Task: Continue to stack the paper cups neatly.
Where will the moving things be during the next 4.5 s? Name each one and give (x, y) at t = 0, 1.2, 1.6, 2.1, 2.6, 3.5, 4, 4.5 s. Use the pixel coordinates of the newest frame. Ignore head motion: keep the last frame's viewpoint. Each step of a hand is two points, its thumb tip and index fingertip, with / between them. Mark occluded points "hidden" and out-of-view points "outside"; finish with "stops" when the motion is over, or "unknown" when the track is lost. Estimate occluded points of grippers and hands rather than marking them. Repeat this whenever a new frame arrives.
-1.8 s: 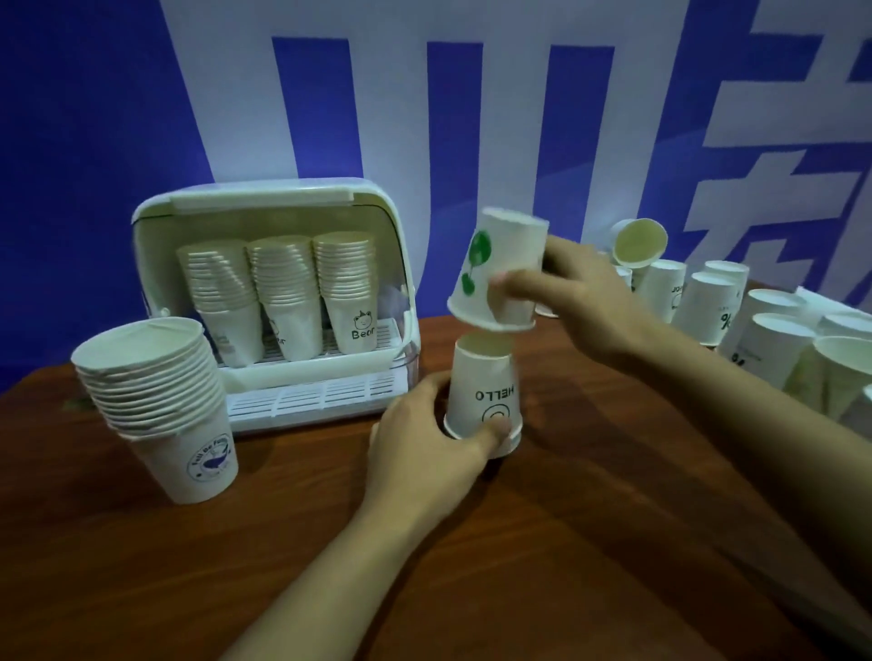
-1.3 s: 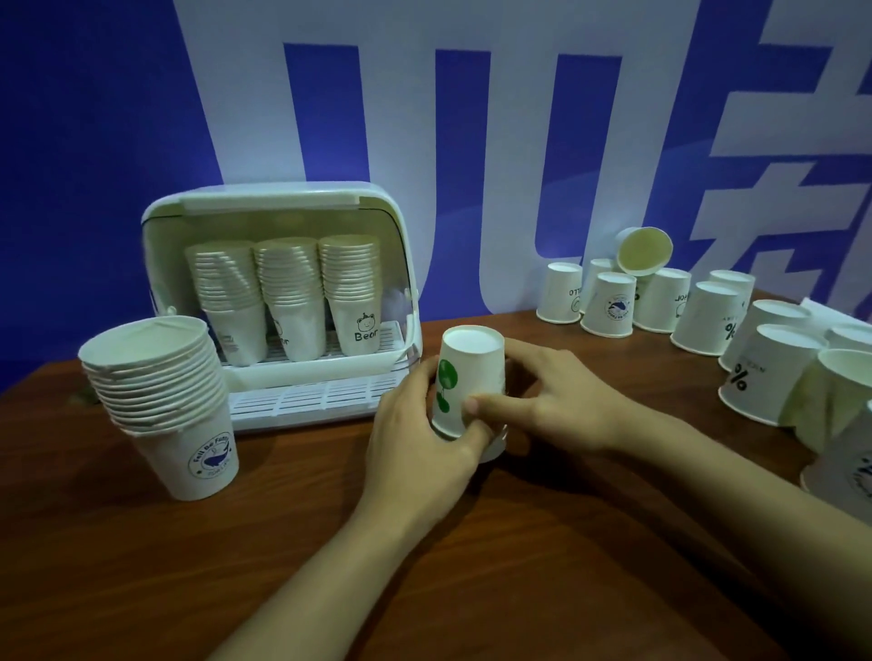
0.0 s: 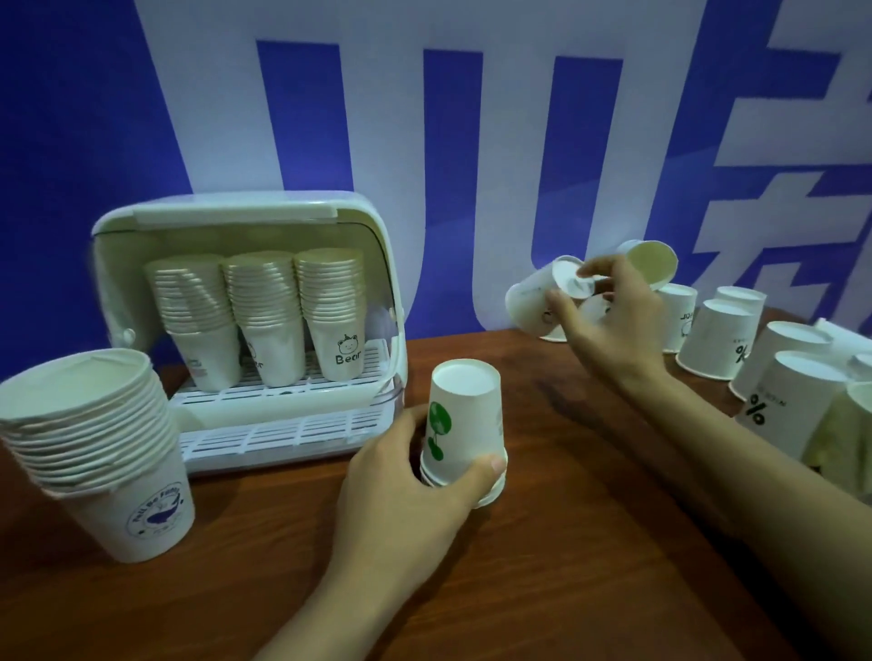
paper cup with blue whale logo: (548, 296) (454, 414) (455, 411) (461, 408) hidden hidden hidden hidden
HELLO smiley paper cup: (556, 310) (556, 310) (538, 303) (493, 254) (442, 403) (448, 393) (449, 397) (456, 410)
white paper cup with cartoon print: (649, 263) (649, 263) (649, 263) (649, 263) (649, 263) (630, 251) (563, 279) (566, 407)
right hand: (554, 289)/(579, 275) (538, 349)/(546, 321) (522, 331)/(558, 284) (502, 236)/(525, 237) (444, 399)/(456, 353) (600, 265)/(657, 250) (600, 267)/(608, 276) (542, 353)/(604, 412)

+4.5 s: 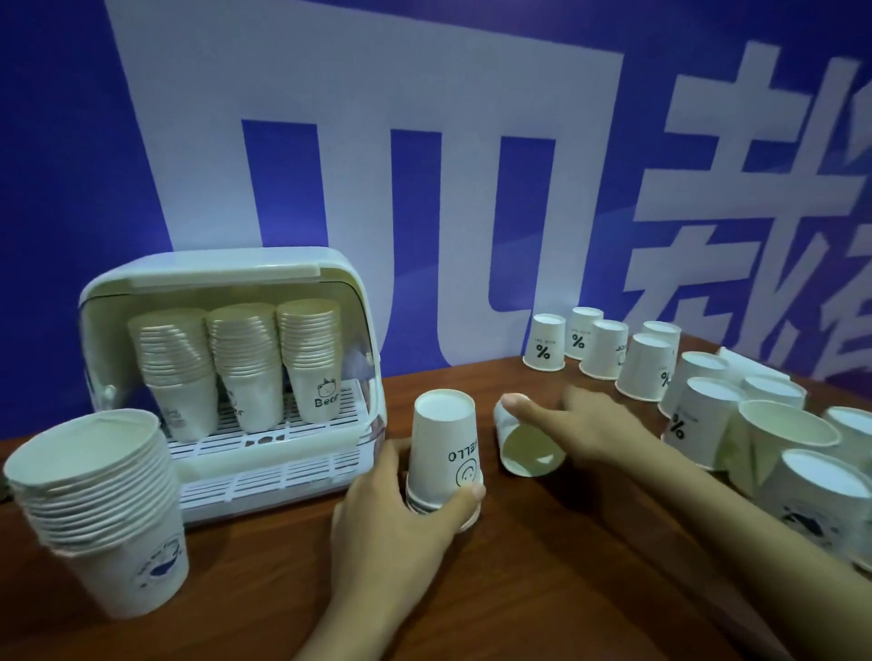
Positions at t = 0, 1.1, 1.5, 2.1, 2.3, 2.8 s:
white paper cup with cartoon print: (527, 436) (443, 445) (445, 444) (446, 441) (446, 459) hidden
percent sign paper cup: (545, 342) (545, 342) (542, 338) (480, 308) (448, 382) (442, 447)
left hand: (487, 483)/(435, 450) (475, 480)/(426, 432) (479, 488)/(434, 444) (486, 477)/(435, 430) (492, 481)/(447, 431) (460, 486)/(441, 446)
right hand: (505, 389)/(559, 438) (500, 371)/(501, 388) (530, 349)/(565, 313) (484, 306)/(516, 271) (449, 388)/(461, 333) (438, 458)/(441, 395)

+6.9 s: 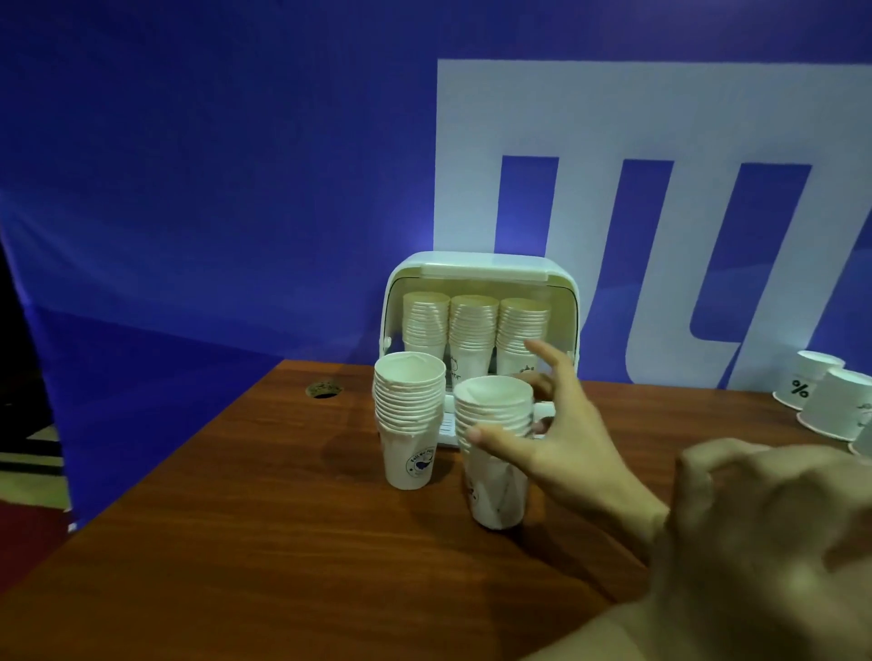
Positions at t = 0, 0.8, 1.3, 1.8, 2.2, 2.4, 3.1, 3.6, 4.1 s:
HELLO smiley paper cup: (493, 397) (509, 385) (486, 385) (492, 386) (492, 386) (492, 386) hidden hidden hidden
percent sign paper cup: (496, 480) (484, 456) (471, 460) stops
paper cup with green leaf pattern: hidden hidden hidden outside outside outside hidden hidden (482, 379)
right hand: (465, 442)/(519, 335) (470, 461)/(516, 375) (473, 478)/(491, 431) (674, 481)/(680, 459) outside outside unknown

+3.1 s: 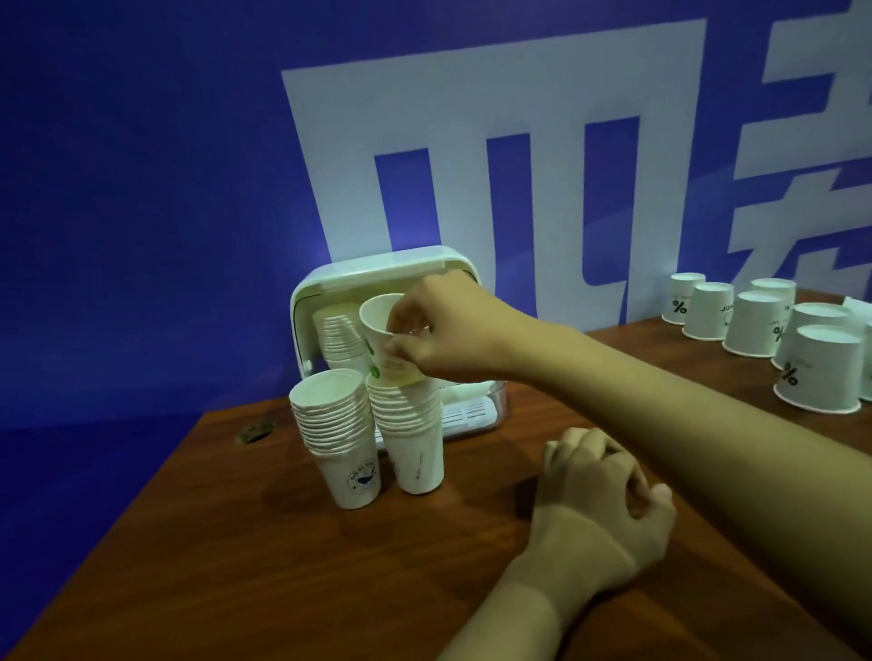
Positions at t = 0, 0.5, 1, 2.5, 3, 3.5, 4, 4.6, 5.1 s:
white paper cup with green print: hidden hidden hidden outside (617, 467) hidden hidden hidden hidden
white paper cup with small lettering: hidden hidden hidden outside (630, 394) (626, 433) (721, 421) (690, 423) (691, 437)
paper cup with blue whale logo: outside outside outside outside outside outside outside (708, 344) (708, 360)

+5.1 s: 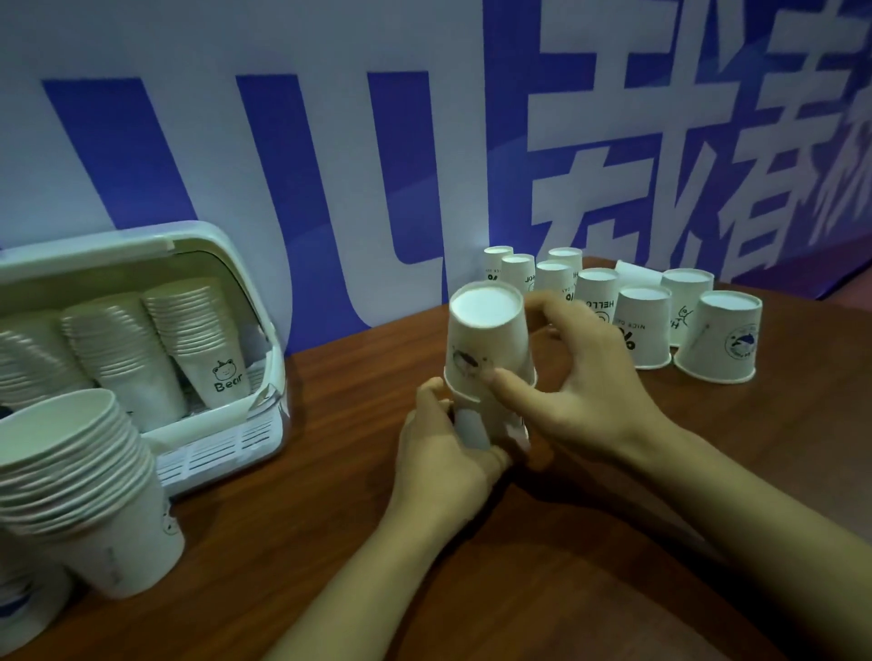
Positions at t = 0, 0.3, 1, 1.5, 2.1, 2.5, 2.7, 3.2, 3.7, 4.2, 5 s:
paper cup with blue whale logo: (488, 341) (477, 387) (485, 390) (501, 399) hidden hidden hidden hidden hidden hidden hidden
percent sign paper cup: (642, 324) (642, 324) (605, 323) (528, 301) (489, 394) (495, 395) (495, 393) (505, 395) (496, 435) hidden hidden
paper cup with blue whale logo: (719, 335) (719, 335) (719, 335) (719, 335) (719, 335) (719, 335) (684, 339) (571, 285) (499, 367) (505, 389) (512, 399)
HELLO smiley paper cup: (595, 293) (595, 293) (595, 293) (595, 293) (595, 293) (595, 293) (595, 293) (595, 293) (595, 293) (595, 293) (527, 301)
left hand: (531, 445)/(465, 381) (520, 434)/(459, 366) (522, 424)/(468, 373) (541, 443)/(493, 377) (532, 418)/(486, 365) (540, 423)/(486, 368) (540, 424)/(485, 366) (540, 433)/(491, 361) (535, 409)/(472, 346) (532, 418)/(487, 377) (539, 409)/(491, 370)
right hand: (488, 370)/(498, 318) (475, 411)/(478, 366) (598, 338)/(611, 317) (562, 274)/(567, 264) (489, 363)/(493, 352) (683, 320)/(789, 252) (677, 319)/(758, 256) (601, 268)/(645, 215) (515, 349)/(526, 316) (553, 294)/(575, 254) (548, 274)/(550, 256)

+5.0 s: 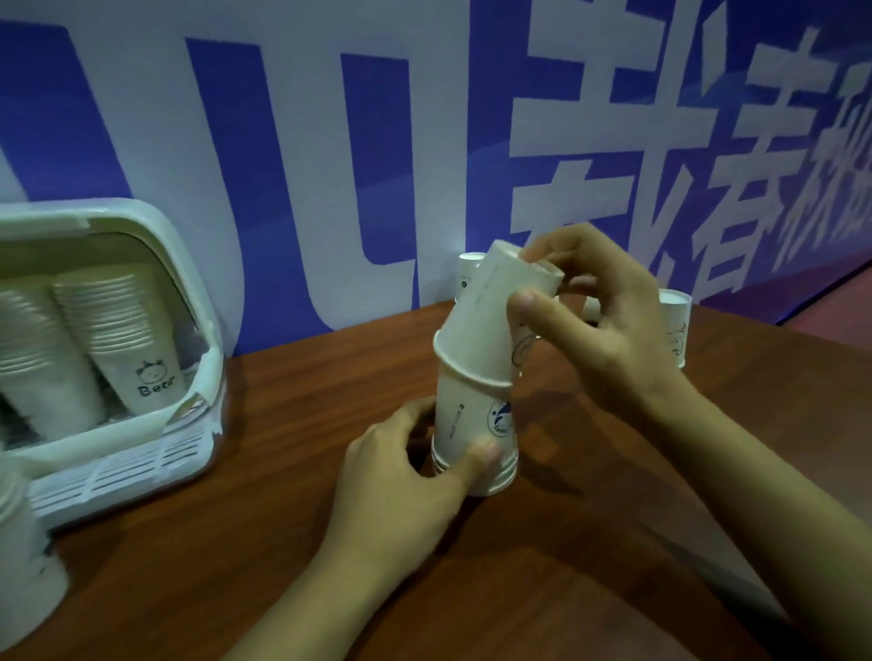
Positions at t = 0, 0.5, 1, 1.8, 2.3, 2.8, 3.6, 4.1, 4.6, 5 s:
HELLO smiley paper cup: (496, 316) (465, 400) (464, 402) (458, 435) hidden hidden hidden hidden hidden hidden
paper cup with animal drawing: (670, 324) (670, 324) (588, 333) (473, 345) (453, 395) (449, 398) (449, 413) hidden hidden hidden
percent sign paper cup: (525, 302) (525, 302) (525, 302) (525, 302) (525, 302) (525, 302) (464, 309) (438, 386) (444, 388) (443, 394)
left hand: (504, 441)/(455, 389) (510, 470)/(453, 390) (499, 454)/(460, 398) (505, 457)/(457, 386) (498, 454)/(441, 374) (490, 437)/(444, 384) (489, 437)/(447, 371) (473, 447)/(427, 372) (480, 428)/(430, 371) (481, 432)/(426, 368)
right hand: (522, 287)/(526, 266) (464, 388)/(465, 350) (597, 273)/(615, 246) (476, 345)/(492, 248) (446, 406)/(440, 336) (514, 288)/(530, 274) (447, 331)/(474, 258) (424, 417)/(427, 348) (485, 298)/(494, 277) (457, 303)/(480, 269)

